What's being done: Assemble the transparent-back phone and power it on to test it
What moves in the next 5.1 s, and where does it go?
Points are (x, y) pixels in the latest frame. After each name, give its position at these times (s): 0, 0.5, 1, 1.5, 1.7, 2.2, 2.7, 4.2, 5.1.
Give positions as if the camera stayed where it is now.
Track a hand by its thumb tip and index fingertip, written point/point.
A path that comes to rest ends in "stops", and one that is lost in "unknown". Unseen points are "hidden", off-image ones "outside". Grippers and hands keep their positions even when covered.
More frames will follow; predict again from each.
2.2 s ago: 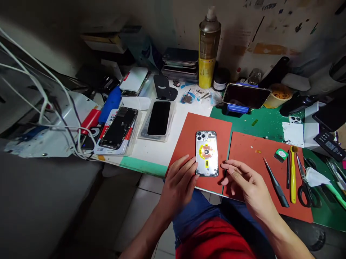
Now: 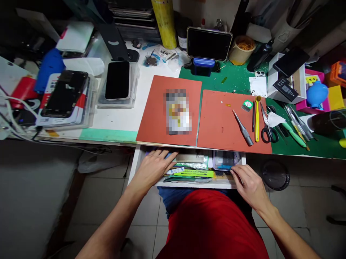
small clear plastic bag: hidden hidden hidden hidden hidden (229, 171) (217, 151) (212, 124) (216, 126)
left hand: (175, 162)/(177, 152) (187, 169)/(192, 159) (217, 177)/(224, 166) (216, 174)/(221, 161) (216, 174)/(220, 161) (218, 177)/(222, 163) (221, 155)/(216, 156) (214, 124)/(213, 132) (215, 131)/(221, 126)
right hand: (234, 173)/(229, 170) (240, 176)/(231, 173) (235, 173)/(224, 165) (233, 171)/(223, 164) (226, 168)/(220, 167) (231, 171)/(231, 174) (226, 149)/(222, 143) (214, 125)/(216, 136) (223, 123)/(220, 130)

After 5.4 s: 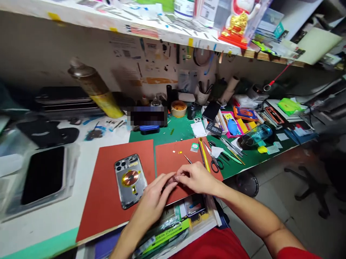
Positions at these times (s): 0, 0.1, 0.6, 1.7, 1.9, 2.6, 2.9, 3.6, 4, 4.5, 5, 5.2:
small clear plastic bag: (175, 180) (175, 183) (170, 179) (163, 181) (165, 186) (170, 187) (170, 184) (173, 186) (176, 186) (175, 187) (174, 186) (173, 186)
gray precision screwdriver: hidden hidden (227, 144) (217, 153) (215, 156) (200, 159) (199, 162) (200, 164) (200, 165) (201, 164) (201, 165) (203, 164)
left hand: (175, 183)/(179, 180) (173, 180)/(176, 184) (170, 177)/(169, 179) (162, 177)/(169, 176) (166, 183)/(170, 180) (170, 185)/(175, 184) (166, 183)/(173, 178) (169, 194)/(170, 179) (170, 193)/(171, 176) (171, 191)/(171, 177) (170, 190)/(171, 177) (169, 190)/(169, 178)
right hand: (177, 177)/(177, 181) (178, 176)/(177, 180) (231, 150)/(227, 150) unknown

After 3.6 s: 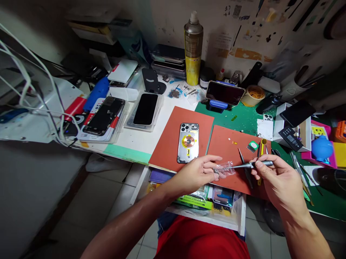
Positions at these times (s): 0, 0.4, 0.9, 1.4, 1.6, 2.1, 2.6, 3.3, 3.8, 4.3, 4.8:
small clear plastic bag: (226, 170) (227, 171) (225, 172) (224, 170) (223, 169) (216, 173) (214, 172) (223, 215) (225, 201) hidden hidden
gray precision screwdriver: (252, 165) (252, 166) (254, 165) (254, 166) (257, 167) (235, 161) (225, 159) (228, 161) stops
left hand: (223, 176)/(223, 161) (221, 174)/(222, 159) (223, 173)/(222, 160) (221, 172)/(222, 160) (220, 170)/(220, 159) (218, 172)/(214, 171) (213, 174)/(210, 175) (219, 220)/(222, 226) (202, 232)/(206, 234) (182, 226)/(190, 221) (179, 221)/(191, 216)
right hand: (256, 164)/(258, 160) (254, 164)/(257, 160) (258, 163)/(260, 160) (260, 163)/(261, 161) (265, 164)/(265, 163) (244, 163)/(246, 162) (232, 170)/(229, 166) (228, 225)/(221, 227) (231, 211)/(223, 207) (229, 207)/(222, 205) (228, 209)/(220, 203)

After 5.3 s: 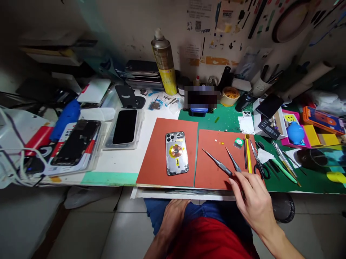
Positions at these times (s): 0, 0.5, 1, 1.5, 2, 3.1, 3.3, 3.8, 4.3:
transparent-back phone with copper coil: (176, 153) (176, 153) (176, 153) (176, 153) (176, 153) (176, 153) (176, 153) (177, 154) (175, 138)
gray precision screwdriver: (220, 164) (218, 162) (226, 166) (227, 167) (237, 171) (213, 156) (211, 157) (217, 166) (217, 164)
left hand: (185, 203)/(193, 201) (192, 189)/(197, 184) (203, 152)/(203, 148) (208, 148)/(209, 150) (207, 142)/(210, 145) (161, 172)/(165, 171) (163, 175)/(166, 176) (167, 179)/(170, 178) (155, 178)/(160, 178)
right hand: (233, 184)/(233, 175) (224, 172)/(224, 167) (232, 173)/(228, 170) (232, 174)/(227, 170) (242, 178)/(241, 174) (212, 160)/(214, 154) (210, 164)/(210, 156) (181, 171)/(191, 159) (177, 138)/(201, 105)

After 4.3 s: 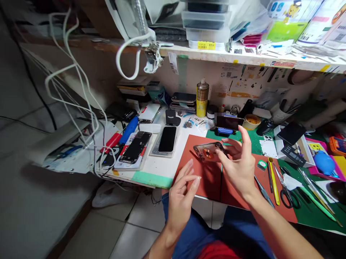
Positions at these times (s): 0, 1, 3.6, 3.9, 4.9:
transparent-back phone with copper coil: (210, 151) (214, 161) (218, 162) (219, 163) (221, 163)
gray precision screwdriver: (243, 179) (241, 177) hidden (263, 175) (260, 177)
left hand: (198, 179)/(200, 180) (208, 167)/(213, 165) (212, 171)/(216, 169) (212, 172)/(217, 170) (214, 172)/(218, 169)
right hand: (218, 150)/(237, 129) (242, 180)/(246, 179) unknown

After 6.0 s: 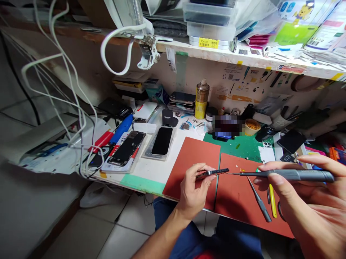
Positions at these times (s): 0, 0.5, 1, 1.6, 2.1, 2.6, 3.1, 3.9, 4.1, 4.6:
transparent-back phone with copper coil: (214, 172) (217, 175) stops
gray precision screwdriver: (289, 175) (279, 173) (277, 173) (275, 173) (267, 164) (268, 170) (268, 170) (265, 172) (266, 174) (264, 171)
left hand: (211, 177)/(206, 168) (213, 179)/(218, 175) (214, 179)/(219, 176) (214, 180)/(219, 176) (214, 179)/(220, 177) (214, 179)/(219, 176) (215, 179)/(220, 177) (214, 179)/(218, 176) stops
right hand: (271, 177)/(299, 160) (261, 180)/(285, 159) (260, 179)/(282, 159) (258, 181)/(279, 158) (252, 163)/(256, 161) (256, 173)/(247, 156) (255, 170)/(245, 152) (256, 174)/(245, 157) (256, 174)/(243, 162) (254, 173)/(242, 163)

